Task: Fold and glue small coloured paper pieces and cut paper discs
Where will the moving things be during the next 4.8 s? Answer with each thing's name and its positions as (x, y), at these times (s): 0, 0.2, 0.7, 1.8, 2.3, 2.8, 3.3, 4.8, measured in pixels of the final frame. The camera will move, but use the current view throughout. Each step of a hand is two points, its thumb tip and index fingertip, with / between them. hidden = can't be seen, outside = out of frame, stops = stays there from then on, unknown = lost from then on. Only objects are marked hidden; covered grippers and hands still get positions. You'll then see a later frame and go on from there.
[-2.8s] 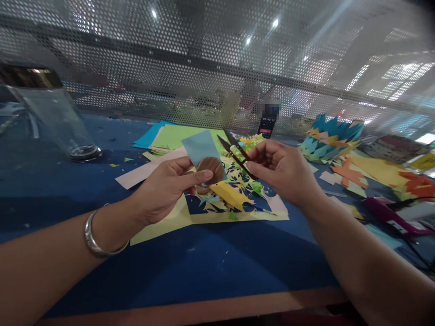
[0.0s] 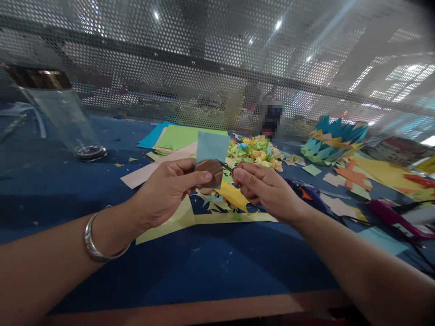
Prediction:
dark thread snips: (230, 169) (231, 170) (231, 172) (230, 178) (230, 178) (233, 177) (231, 171) (229, 172)
large brown disc template: (209, 174) (209, 175) (208, 177) (206, 183) (202, 175) (213, 183) (204, 167) (210, 175)
light blue paper piece for a disc: (212, 149) (213, 150) (217, 155) (220, 164) (216, 156) (223, 165) (222, 154) (228, 162)
left hand: (217, 174)/(219, 169) (217, 175)/(219, 170) (216, 178)/(220, 172) (213, 185)/(219, 184) (211, 177)/(217, 174) (219, 188)/(220, 181) (216, 169)/(215, 165) (222, 177)/(225, 178)
right hand: (234, 170)/(243, 187) (234, 170)/(243, 188) (234, 172)/(244, 189) (231, 179)/(248, 192) (229, 181)/(239, 191) (219, 184)/(221, 184) (231, 173)/(232, 187) (231, 169)/(239, 195)

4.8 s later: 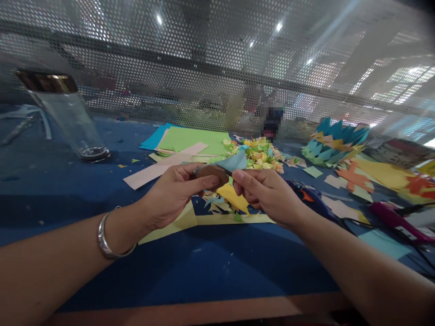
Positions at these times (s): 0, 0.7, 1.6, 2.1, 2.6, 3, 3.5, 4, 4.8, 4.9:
dark thread snips: (230, 174) (231, 174) (231, 174) (230, 175) (230, 172) (235, 182) (231, 172) stops
large brown disc template: (212, 177) (213, 179) (212, 178) (208, 177) (213, 184) (215, 194) (216, 181) stops
light blue paper piece for a disc: (230, 164) (228, 166) (227, 168) (222, 168) hidden hidden hidden (219, 166) (212, 168) (211, 167)
left hand: (224, 178)/(227, 179) (226, 182)/(227, 187) (225, 183)/(225, 186) (222, 181)/(222, 180) (225, 189)/(225, 191) (228, 201)/(220, 206) (224, 181)/(227, 185) stops
right hand: (233, 171)/(241, 196) (234, 172)/(244, 197) (234, 172)/(249, 197) (233, 173)/(250, 195) (233, 170)/(244, 193) (218, 194)/(228, 192) (232, 173)/(234, 188) (234, 171)/(240, 195) (235, 172)/(247, 196) (235, 172)/(247, 196)

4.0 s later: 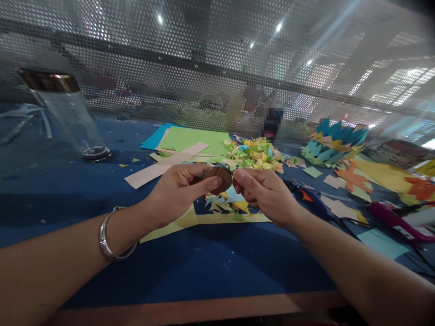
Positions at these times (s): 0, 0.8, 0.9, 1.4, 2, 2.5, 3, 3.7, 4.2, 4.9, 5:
dark thread snips: (231, 172) (232, 172) (233, 172) (232, 173) (238, 180) (243, 172) (230, 173) stops
large brown disc template: (217, 179) (216, 180) (215, 180) (213, 180) (219, 194) (218, 183) (215, 182) stops
light blue paper piece for a disc: (220, 165) (212, 167) (211, 166) (207, 168) hidden hidden (220, 168) hidden hidden hidden hidden
left hand: (225, 180)/(225, 186) (225, 180)/(225, 188) (224, 180)/(226, 185) (224, 182)/(224, 187) (230, 198)/(220, 208) (227, 178)/(227, 181) (223, 178)/(225, 181) stops
right hand: (235, 171)/(240, 194) (236, 172)/(247, 195) (236, 172)/(248, 195) (236, 171)/(250, 194) (221, 192)/(229, 190) (226, 183)/(235, 183) (231, 177)/(239, 196) (232, 177)/(243, 197) stops

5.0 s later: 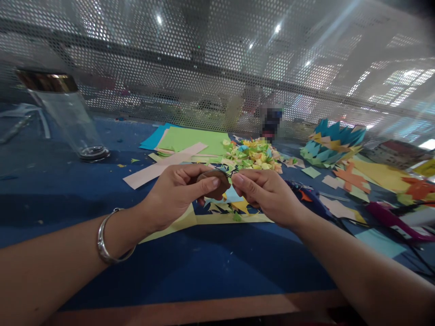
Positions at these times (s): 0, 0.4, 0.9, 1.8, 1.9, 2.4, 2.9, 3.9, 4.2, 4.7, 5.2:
dark thread snips: (230, 175) (230, 176) (231, 175) (239, 167) (241, 163) (240, 163) (252, 170) (242, 187) (245, 179) (251, 169) (251, 164)
large brown disc template: (213, 184) (211, 183) (211, 183) (216, 198) (217, 208) (207, 219) (197, 220) (177, 220) stops
yellow paper scrap: (241, 206) (241, 206) (241, 206) (241, 206) (241, 206) (241, 206) (241, 206) (241, 206) (241, 206) (242, 190) (237, 175)
left hand: (223, 181)/(226, 181) (221, 180)/(224, 181) (222, 182)/(223, 187) (230, 197)/(229, 189) (230, 208)/(232, 199) (219, 233)/(217, 217) (203, 230)/(200, 209) (207, 197)/(208, 189) (208, 199)/(208, 186) (228, 191)/(222, 184) (222, 177)/(218, 177)
right hand: (232, 177)/(243, 198) (232, 178)/(244, 199) (233, 175)/(246, 197) (239, 167)/(250, 188) (242, 164)/(252, 183) (241, 164)/(256, 180) (241, 172)/(263, 180) (235, 195)/(238, 188) (238, 188)/(243, 184) (240, 177)/(247, 178) (242, 170)/(248, 172)

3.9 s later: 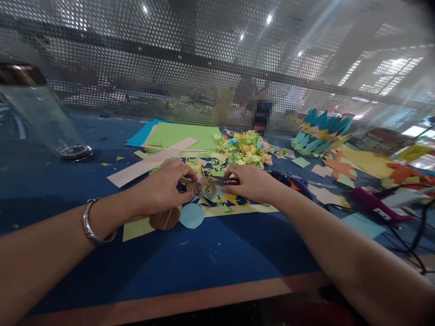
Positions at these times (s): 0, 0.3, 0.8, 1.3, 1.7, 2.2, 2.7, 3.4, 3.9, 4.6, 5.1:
dark thread snips: (230, 181) (232, 172) (238, 163) (238, 157) (235, 158) (229, 166) (195, 188) (228, 160) (230, 160) (235, 155) (235, 154)
yellow paper scrap: (228, 195) (228, 195) (226, 184) (221, 170) (220, 159) (183, 122) (167, 118) (201, 145) (197, 163) (207, 171) (202, 160)
small brown disc template: hidden hidden hidden (193, 184) (193, 184) (193, 184) (190, 188) (214, 160) (216, 161) (223, 155) (224, 154)
left hand: (194, 193)/(196, 185) (195, 194)/(196, 182) (215, 185)/(209, 179) (209, 171)/(205, 172) (216, 160)/(215, 159) (186, 127)/(190, 128) (176, 126)/(175, 124) (208, 153)/(210, 152) (198, 163)/(207, 155) (202, 180)/(207, 172) (191, 166)/(201, 155)
right hand: (223, 189)/(227, 182) (226, 182)/(231, 178) (226, 171)/(234, 171) (228, 164)/(235, 166) (225, 163)/(230, 167) (215, 168)/(222, 175) (192, 197)/(194, 185) (215, 163)/(229, 171) (217, 163)/(232, 171) (223, 158)/(240, 168) (224, 158)/(240, 167)

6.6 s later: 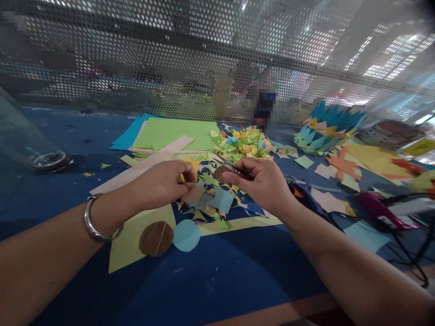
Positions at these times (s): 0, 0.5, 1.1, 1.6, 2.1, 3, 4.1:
dark thread snips: (236, 170) (235, 170) (236, 169) (232, 173) (232, 170) (226, 163) (223, 165)
small brown disc template: (222, 173) (220, 174) (223, 171) (218, 178) (216, 177) (207, 169) (211, 172)
pale pink paper scrap: (193, 195) (204, 176) (201, 162) (209, 176) (208, 172) (208, 181) (201, 162)
left hand: (192, 185)/(192, 185) (211, 168)/(204, 169) (201, 163)/(198, 160) (219, 176)/(218, 177) (218, 181)/(215, 177) (216, 163)/(207, 174) (216, 168)/(206, 173)
right hand: (222, 175)/(239, 183) (223, 176)/(229, 182) (225, 173)/(235, 180) (218, 179)/(233, 185) (219, 179)/(226, 179) (228, 164)/(231, 181) (225, 167)/(238, 188)

